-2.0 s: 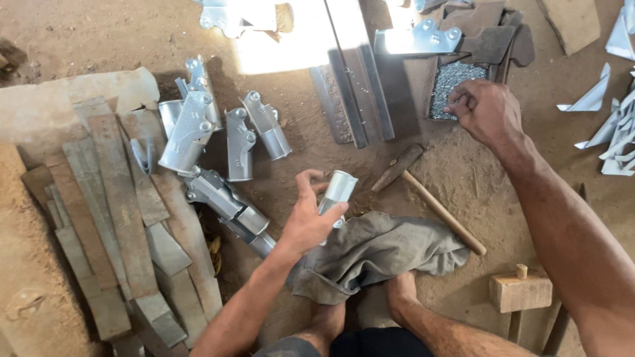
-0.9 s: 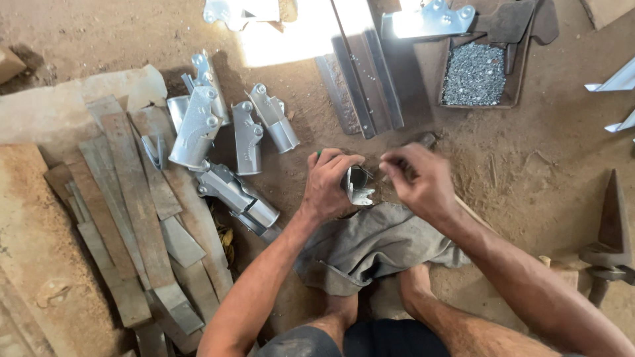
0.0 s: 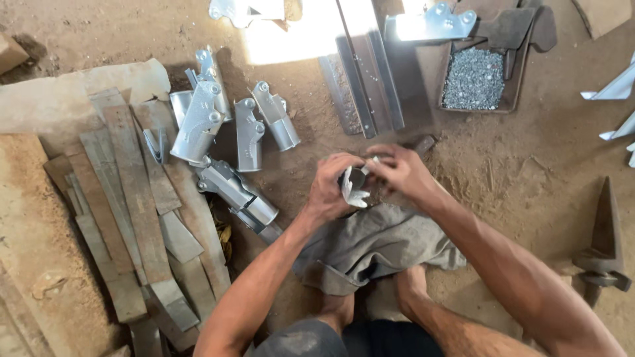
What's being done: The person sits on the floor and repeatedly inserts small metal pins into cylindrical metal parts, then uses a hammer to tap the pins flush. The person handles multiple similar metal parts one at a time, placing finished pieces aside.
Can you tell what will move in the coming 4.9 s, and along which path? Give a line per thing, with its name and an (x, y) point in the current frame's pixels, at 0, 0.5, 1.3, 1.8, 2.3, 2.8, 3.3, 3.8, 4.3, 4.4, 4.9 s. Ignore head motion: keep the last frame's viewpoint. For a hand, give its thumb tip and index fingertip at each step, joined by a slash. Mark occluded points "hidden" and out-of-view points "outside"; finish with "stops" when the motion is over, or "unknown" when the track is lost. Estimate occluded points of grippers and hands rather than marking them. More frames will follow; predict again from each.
wooden-handled metal hammer: (424, 146) (430, 179) (414, 151) (450, 201) (425, 158) (415, 160) (415, 186) (417, 186) (453, 151) (456, 145) (428, 95)
silver cylindrical metal part: (355, 185) (335, 136) (338, 148) (338, 148) (337, 146) (337, 143) (299, 159) (296, 122) (348, 105) stops
left hand: (376, 185)/(368, 159) (348, 143)/(344, 124) (347, 155)/(345, 138) (348, 156)/(346, 137) (345, 157)/(343, 136) (345, 154)/(345, 136) (308, 200)/(342, 125) (311, 147)/(311, 122) (369, 118)/(348, 78) (368, 121)/(355, 74) (370, 121)/(362, 83)
right hand: (373, 169)/(372, 155) (457, 228)/(465, 215) (454, 208)/(474, 219) (460, 212)/(474, 216) (459, 207)/(474, 202) (436, 197)/(448, 184) (439, 217)/(452, 204) (438, 214)/(450, 200) (477, 216)/(483, 198) (487, 213)/(491, 188) (471, 166)/(470, 128)

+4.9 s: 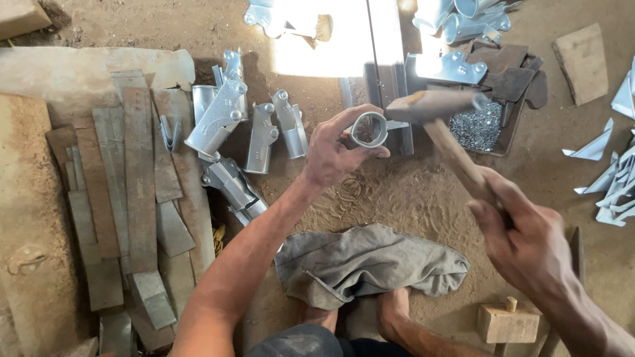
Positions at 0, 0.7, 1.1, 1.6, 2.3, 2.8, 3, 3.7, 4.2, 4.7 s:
wooden-handled metal hammer: (443, 134) (467, 128) (448, 167) (457, 179) (431, 176) (452, 182) (427, 179) (428, 186) stops
silver cylindrical metal part: (368, 130) (368, 131) (368, 130) (364, 198) (365, 187) (367, 186) (366, 185) hidden hidden hidden
silver cylindrical metal part: (291, 125) (291, 125) (291, 125) (291, 125) (291, 125) (291, 125) (291, 125) (293, 109) (326, 152) (322, 199)
left hand: (384, 148)/(382, 112) (385, 153)/(380, 115) (386, 156)/(380, 114) (360, 171)/(375, 174) (357, 152)/(379, 166) (364, 156)/(381, 164) (362, 157)/(379, 166) (328, 145)/(302, 115) (311, 172)/(306, 147) (304, 167)/(326, 155)
right hand: (472, 203)/(474, 168) (478, 195)/(478, 171) (469, 222)/(471, 189) (470, 241)/(472, 220) (449, 238)/(451, 219) (446, 232)/(455, 205) (446, 241)/(449, 221) (464, 130)/(463, 114) (486, 138)/(487, 141) (380, 159)/(386, 156)

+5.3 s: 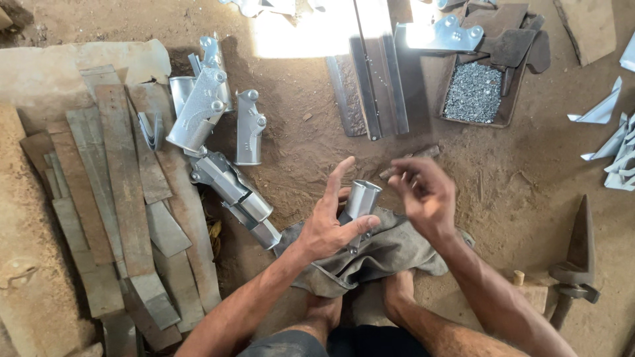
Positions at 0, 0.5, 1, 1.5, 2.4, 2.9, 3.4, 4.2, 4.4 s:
wooden-handled metal hammer: (422, 156) (422, 156) (422, 156) (422, 156) (422, 156) (441, 188) (422, 168) (460, 210) (510, 260)
silver cylindrical metal part: (359, 206) (369, 232) (372, 217) (366, 211) (361, 198) (361, 159) (359, 158) (361, 155) (362, 153)
left hand: (377, 222)/(350, 159) (354, 195)/(379, 196) (351, 187)/(376, 180) (342, 192)/(369, 173) (365, 207)/(362, 166) (366, 166)/(358, 122) stops
right hand: (391, 177)/(392, 163) (386, 226)/(385, 212) (382, 211)/(383, 202) (378, 206)/(378, 190) (394, 207)/(399, 183) (459, 240)/(473, 222) (451, 225)/(470, 233) (473, 229)/(495, 219) (457, 238)/(471, 226)

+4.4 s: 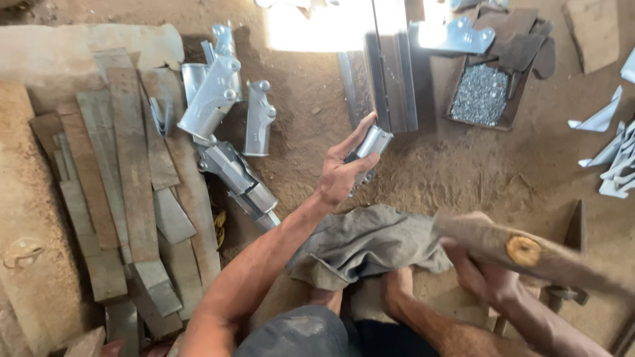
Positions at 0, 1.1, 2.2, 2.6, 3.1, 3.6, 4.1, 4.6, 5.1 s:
wooden-handled metal hammer: (523, 252) (472, 165) (472, 165) (472, 165) (472, 165) (451, 172) (464, 183) (460, 169) (443, 150)
silver cylindrical metal part: (371, 150) (344, 181) (357, 179) (360, 180) (359, 183) (352, 168) (347, 145) stops
left hand: (375, 158)/(370, 114) (353, 188)/(332, 160) (354, 188)/(363, 161) (364, 185)/(369, 160) (356, 179)/(369, 158) (369, 171)/(371, 152) (359, 155)/(357, 137) (359, 159)/(358, 140) (358, 154)/(359, 137)
right hand: (462, 235)/(475, 223) (475, 96)/(472, 94) (374, 138)/(393, 135) (374, 181)/(365, 158) (360, 159)/(358, 157) (426, 194)/(444, 171) (458, 244)/(466, 233) (459, 224)/(467, 228) (453, 213)/(466, 222)

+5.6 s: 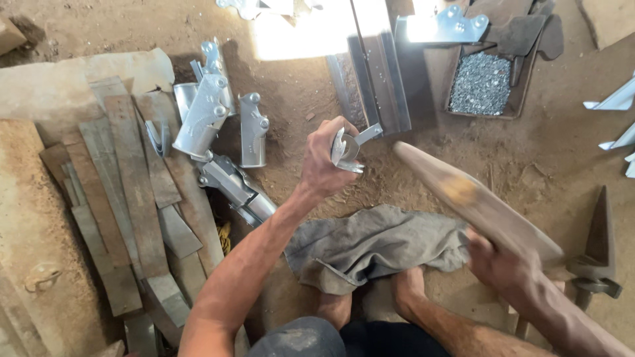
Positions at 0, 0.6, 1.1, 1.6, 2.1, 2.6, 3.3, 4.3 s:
wooden-handled metal hammer: (466, 198) (447, 176) (427, 167) (427, 194) stops
silver cylindrical metal part: (253, 131) (253, 131) (253, 131) (255, 115) (294, 151) (370, 202) (365, 214) (381, 218)
left hand: (355, 158)/(354, 140) (355, 155)/(354, 138) (356, 158)/(356, 135) (279, 118)/(233, 72) (308, 169)/(277, 126) (381, 197)/(371, 166) (370, 197)/(364, 169) (378, 187)/(399, 179)
right hand: (459, 214)/(468, 209) (475, 216)/(487, 205) (450, 207)/(468, 213) (470, 98)/(476, 84) (501, 95)/(507, 94) (401, 153)/(396, 140) (380, 138)/(387, 131) (397, 210)/(396, 201)

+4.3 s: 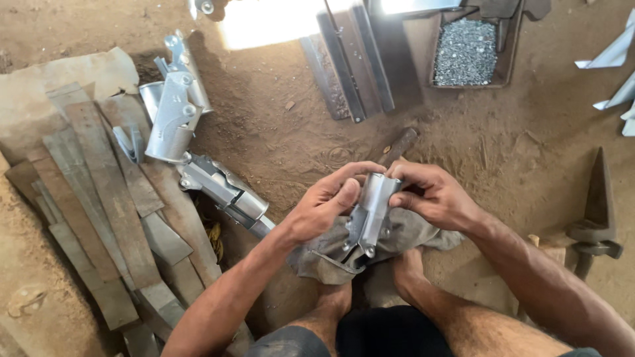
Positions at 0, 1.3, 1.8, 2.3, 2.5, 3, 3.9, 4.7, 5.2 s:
wooden-handled metal hammer: (399, 149) (399, 149) (440, 185) (414, 151) (417, 169) (447, 177) (566, 277) (420, 175) (420, 175)
silver cylindrical metal part: (370, 214) (360, 183) (349, 144) (344, 142) (346, 142) (345, 143) (345, 140) (329, 166) (319, 151)
left hand: (360, 184)/(385, 171) (363, 191)/(353, 146) (352, 149)/(337, 105) (351, 148)/(335, 106) (352, 147)/(336, 104) (352, 146)/(336, 103) (352, 146)/(339, 102) (336, 190)/(314, 147) (351, 172)/(306, 125)
right hand: (386, 205)/(385, 194) (392, 185)/(393, 162) (467, 229)/(483, 210) (448, 199)/(465, 202) (445, 200)/(463, 200) (453, 201)/(467, 195) (582, 287)/(571, 264) (451, 66)/(456, 56) (456, 85)/(448, 85)

